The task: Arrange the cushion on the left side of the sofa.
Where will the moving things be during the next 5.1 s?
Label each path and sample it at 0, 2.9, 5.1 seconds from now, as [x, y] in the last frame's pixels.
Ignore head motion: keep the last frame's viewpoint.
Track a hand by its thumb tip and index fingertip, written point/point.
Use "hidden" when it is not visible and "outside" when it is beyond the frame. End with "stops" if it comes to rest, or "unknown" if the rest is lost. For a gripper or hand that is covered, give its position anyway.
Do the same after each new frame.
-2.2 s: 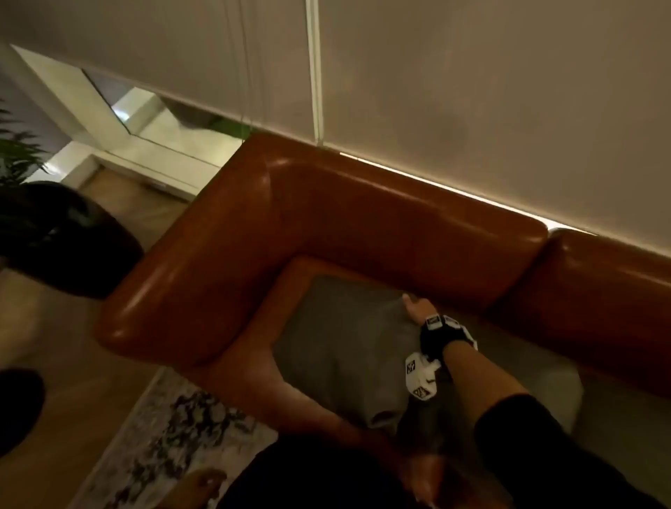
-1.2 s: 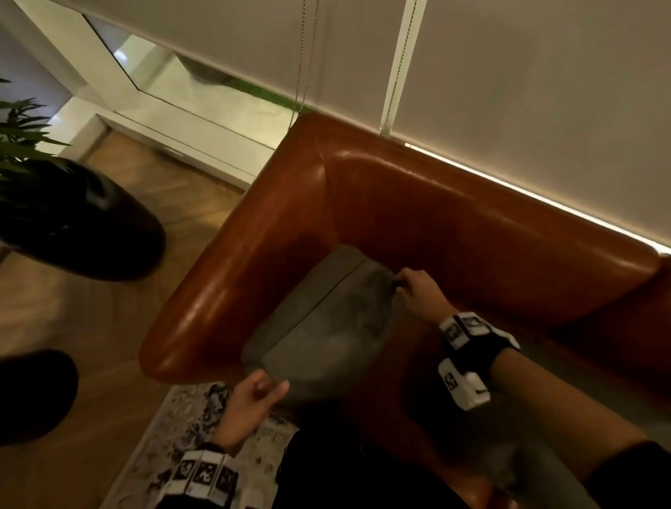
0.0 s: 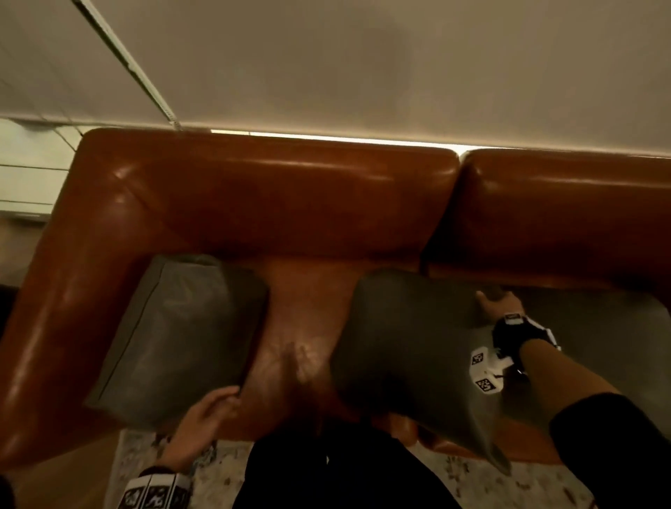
gray cushion with dented corner: [419, 355] [428, 277] [428, 277]
gray cushion: [603, 344] [607, 333] [634, 301]
left hand: [229, 402]/[239, 394] [504, 287]/[465, 285] [623, 366]/[625, 362]
right hand: [476, 295]/[499, 295] outside outside

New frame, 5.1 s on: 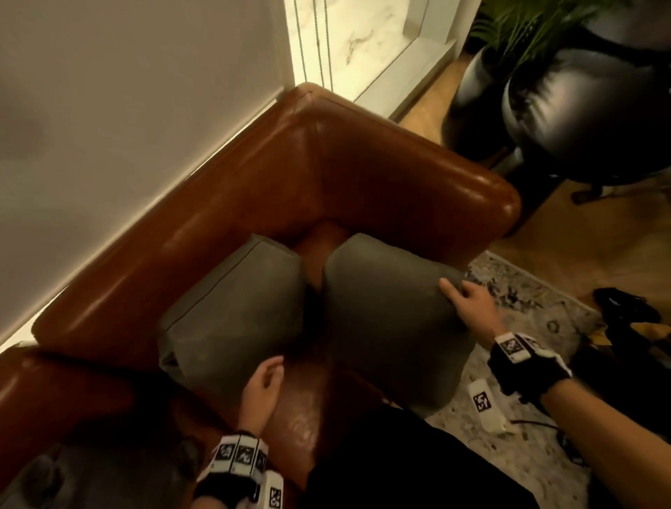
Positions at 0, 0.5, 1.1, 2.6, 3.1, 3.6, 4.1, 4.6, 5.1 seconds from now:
gray zippered cushion: [396, 317] [421, 258] [400, 231] [387, 246] [394, 243] [399, 244] [405, 240] [422, 250] [383, 211]
left hand: [279, 371]/[283, 361] [334, 218]/[329, 216] [325, 224]/[334, 222] [316, 229]/[312, 233] [296, 213]/[302, 210] [335, 184]/[319, 182] [311, 182]/[305, 194] [356, 226]/[346, 219] [333, 162]/[323, 168]
right hand: [439, 277]/[444, 298] [468, 228]/[457, 229] [450, 264]/[446, 261] [457, 267]/[471, 284] [482, 275]/[475, 277] [480, 278]/[470, 288] [490, 246]/[471, 249] [369, 226]/[359, 228] [443, 255]/[448, 250]

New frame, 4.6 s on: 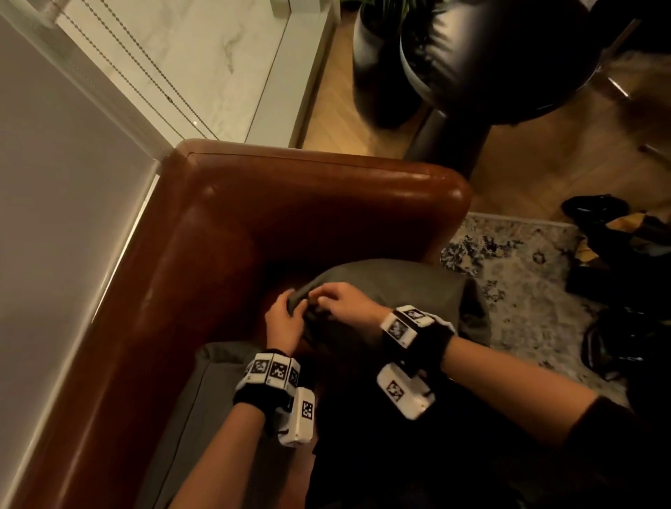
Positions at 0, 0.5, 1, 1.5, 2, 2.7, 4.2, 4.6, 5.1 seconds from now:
gray zippered cushion: [388, 310] [327, 280] [321, 284] [322, 290] [327, 282] [301, 274] [333, 287] [330, 283] [323, 279]
left hand: [305, 301]/[293, 291] [246, 244]/[239, 250] [219, 264]/[213, 271] [215, 272]/[216, 281] [212, 268]/[214, 287] [182, 270]/[182, 290] [215, 276]/[227, 282] [230, 281]/[237, 287] [217, 263]/[217, 285]
right hand: [319, 300]/[309, 302] [412, 292]/[415, 280] [422, 272]/[422, 277] [416, 254]/[415, 256] [424, 241]/[429, 255] [346, 222]/[336, 208] [409, 244]/[420, 262] [414, 245]/[418, 254] [408, 241]/[418, 257]

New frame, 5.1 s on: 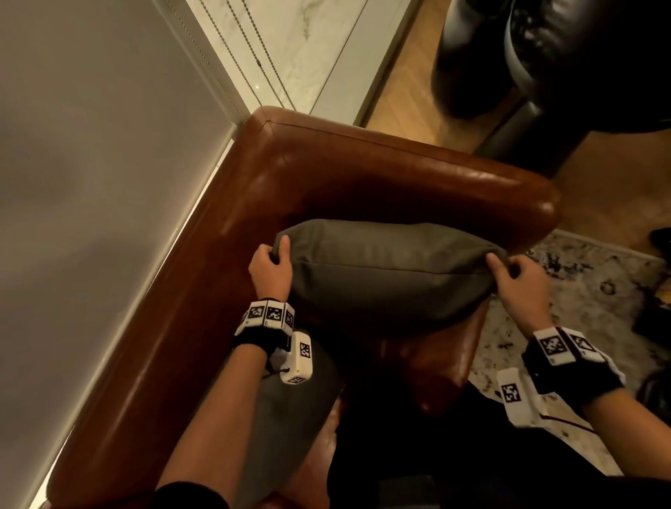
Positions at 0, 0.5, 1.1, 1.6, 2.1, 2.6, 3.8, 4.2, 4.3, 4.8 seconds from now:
gray zippered cushion: [388, 275] [386, 276] [364, 280] [392, 282] [385, 244] [381, 246] hidden [393, 273] stops
left hand: [284, 239]/[281, 261] [278, 244]/[269, 251] [247, 246]/[244, 249] [298, 246]/[301, 243] [336, 270]/[330, 213] [357, 274]/[376, 209] unknown
right hand: [490, 252]/[496, 271] [496, 260]/[501, 269] [474, 256]/[486, 278] [310, 249]/[311, 228] [419, 287]/[380, 278] [401, 312]/[389, 313] unknown

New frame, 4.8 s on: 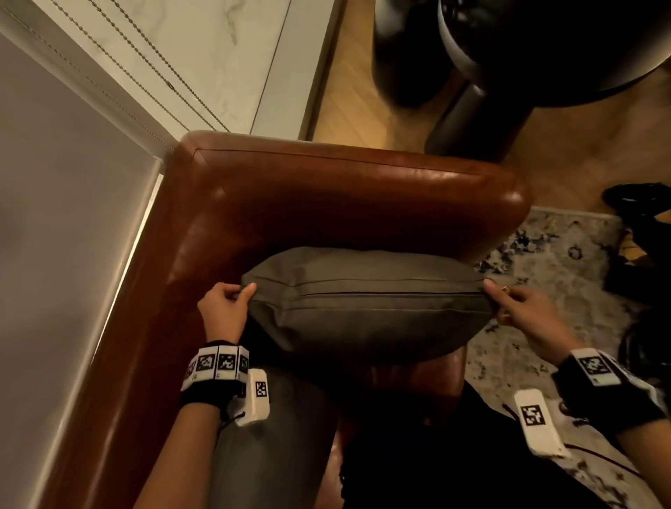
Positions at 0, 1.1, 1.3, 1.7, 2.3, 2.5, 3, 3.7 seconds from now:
left hand: [252, 282]/[240, 287] [218, 254]/[219, 284] [234, 239]/[232, 273] [244, 245]/[241, 252] [239, 239]/[244, 255] [239, 243]/[243, 253] [237, 248]/[242, 260] [335, 263]/[334, 241]
right hand: [485, 278]/[487, 303] [520, 259]/[508, 283] [506, 255]/[506, 285] [495, 260]/[493, 291] [303, 272]/[307, 251] [343, 286]/[347, 262] [515, 280]/[490, 300] [498, 283]/[484, 295]

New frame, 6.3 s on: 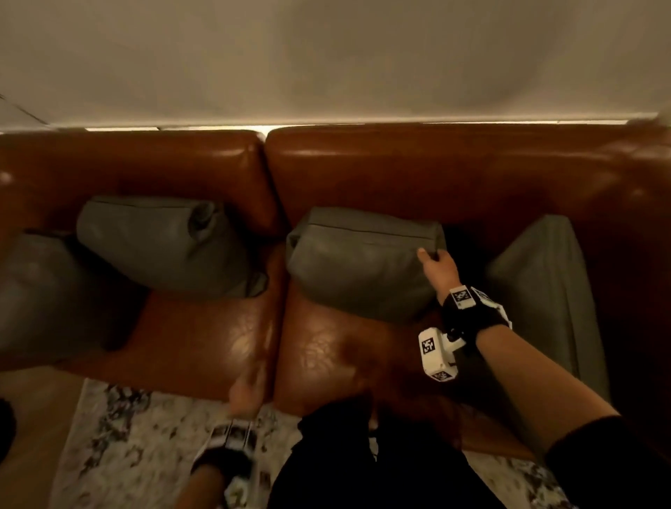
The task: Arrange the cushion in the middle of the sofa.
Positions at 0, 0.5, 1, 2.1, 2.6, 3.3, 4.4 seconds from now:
gray cushion: [364, 262] [338, 298] [326, 344] [345, 346] [340, 338] [284, 329] [320, 312]
left hand: [271, 360]/[264, 363] [270, 281]/[279, 285] [256, 344]/[273, 329] [259, 309]/[259, 306] [251, 286]/[270, 297] [246, 274]/[255, 274] [269, 265]/[259, 252]
right hand: [419, 247]/[424, 252] [421, 322]/[405, 316] [388, 357]/[390, 349] [456, 360]/[452, 365] [452, 348]/[468, 352] [329, 289]/[316, 299] [401, 324]/[411, 318]

